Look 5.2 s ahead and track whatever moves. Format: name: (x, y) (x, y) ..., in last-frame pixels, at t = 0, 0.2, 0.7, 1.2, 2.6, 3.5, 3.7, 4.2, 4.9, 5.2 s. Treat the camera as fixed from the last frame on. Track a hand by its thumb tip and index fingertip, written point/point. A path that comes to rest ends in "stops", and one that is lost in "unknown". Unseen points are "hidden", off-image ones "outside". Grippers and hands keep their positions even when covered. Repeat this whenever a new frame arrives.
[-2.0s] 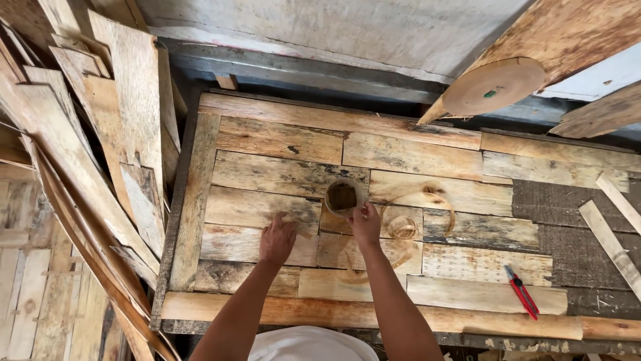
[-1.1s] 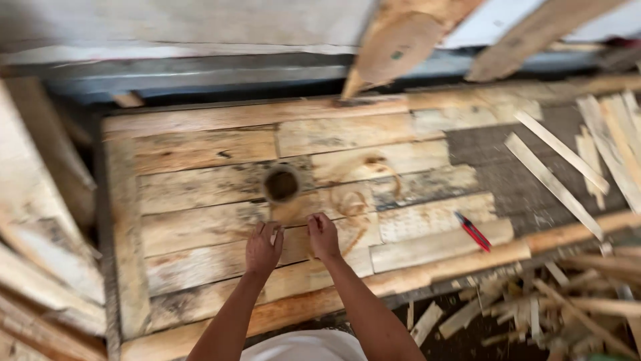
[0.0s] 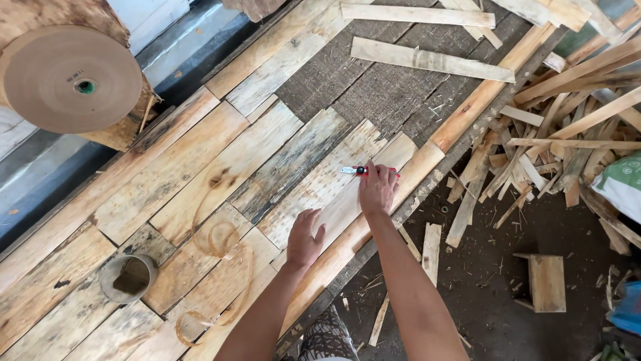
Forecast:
red utility knife: (369, 171) (369, 173) (277, 201) (165, 309) outside stops
short piece of brown paper tape: hidden hidden hidden hidden (150, 347) (150, 347) (150, 347) (150, 347) (144, 348) (118, 335)
left hand: (324, 226)/(319, 209) (318, 228)/(314, 213) (230, 277)/(225, 269) outside outside outside outside outside outside outside/(106, 355)
right hand: (361, 178)/(371, 161) (365, 179)/(369, 171) (272, 210)/(279, 202) (165, 306)/(177, 289) (152, 329)/(150, 315) (148, 329)/(148, 318) (149, 327)/(148, 318) (149, 320)/(153, 312) (137, 348)/(141, 343) (114, 333)/(119, 326)

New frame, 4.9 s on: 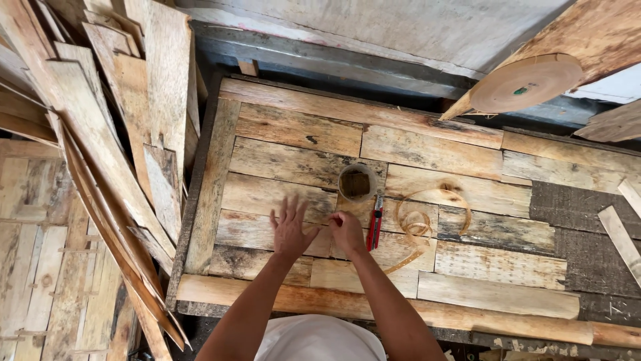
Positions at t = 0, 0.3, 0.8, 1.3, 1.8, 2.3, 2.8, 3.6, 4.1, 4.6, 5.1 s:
short piece of brown paper tape: (322, 223) (342, 204) (351, 175) (346, 187) (332, 188) (325, 182) (304, 216) (287, 219) (283, 206) (290, 177) (275, 130)
left hand: (320, 227)/(306, 199) (334, 208)/(333, 208) (340, 182)/(330, 190) (344, 186)/(334, 193) (327, 193)/(323, 202) (317, 194)/(322, 202) (298, 199)/(302, 201) (280, 206)/(284, 207) (276, 204)/(278, 203) (254, 176)/(244, 162) (244, 127)/(236, 111)
right hand: (330, 220)/(330, 220) (351, 203)/(351, 201) (360, 174)/(377, 167) (348, 180)/(378, 171) (352, 175)/(377, 171) (324, 188)/(326, 186) (307, 211)/(306, 208) (288, 211)/(287, 210) (286, 206)/(285, 208) (285, 172)/(286, 175) (277, 132)/(276, 134)

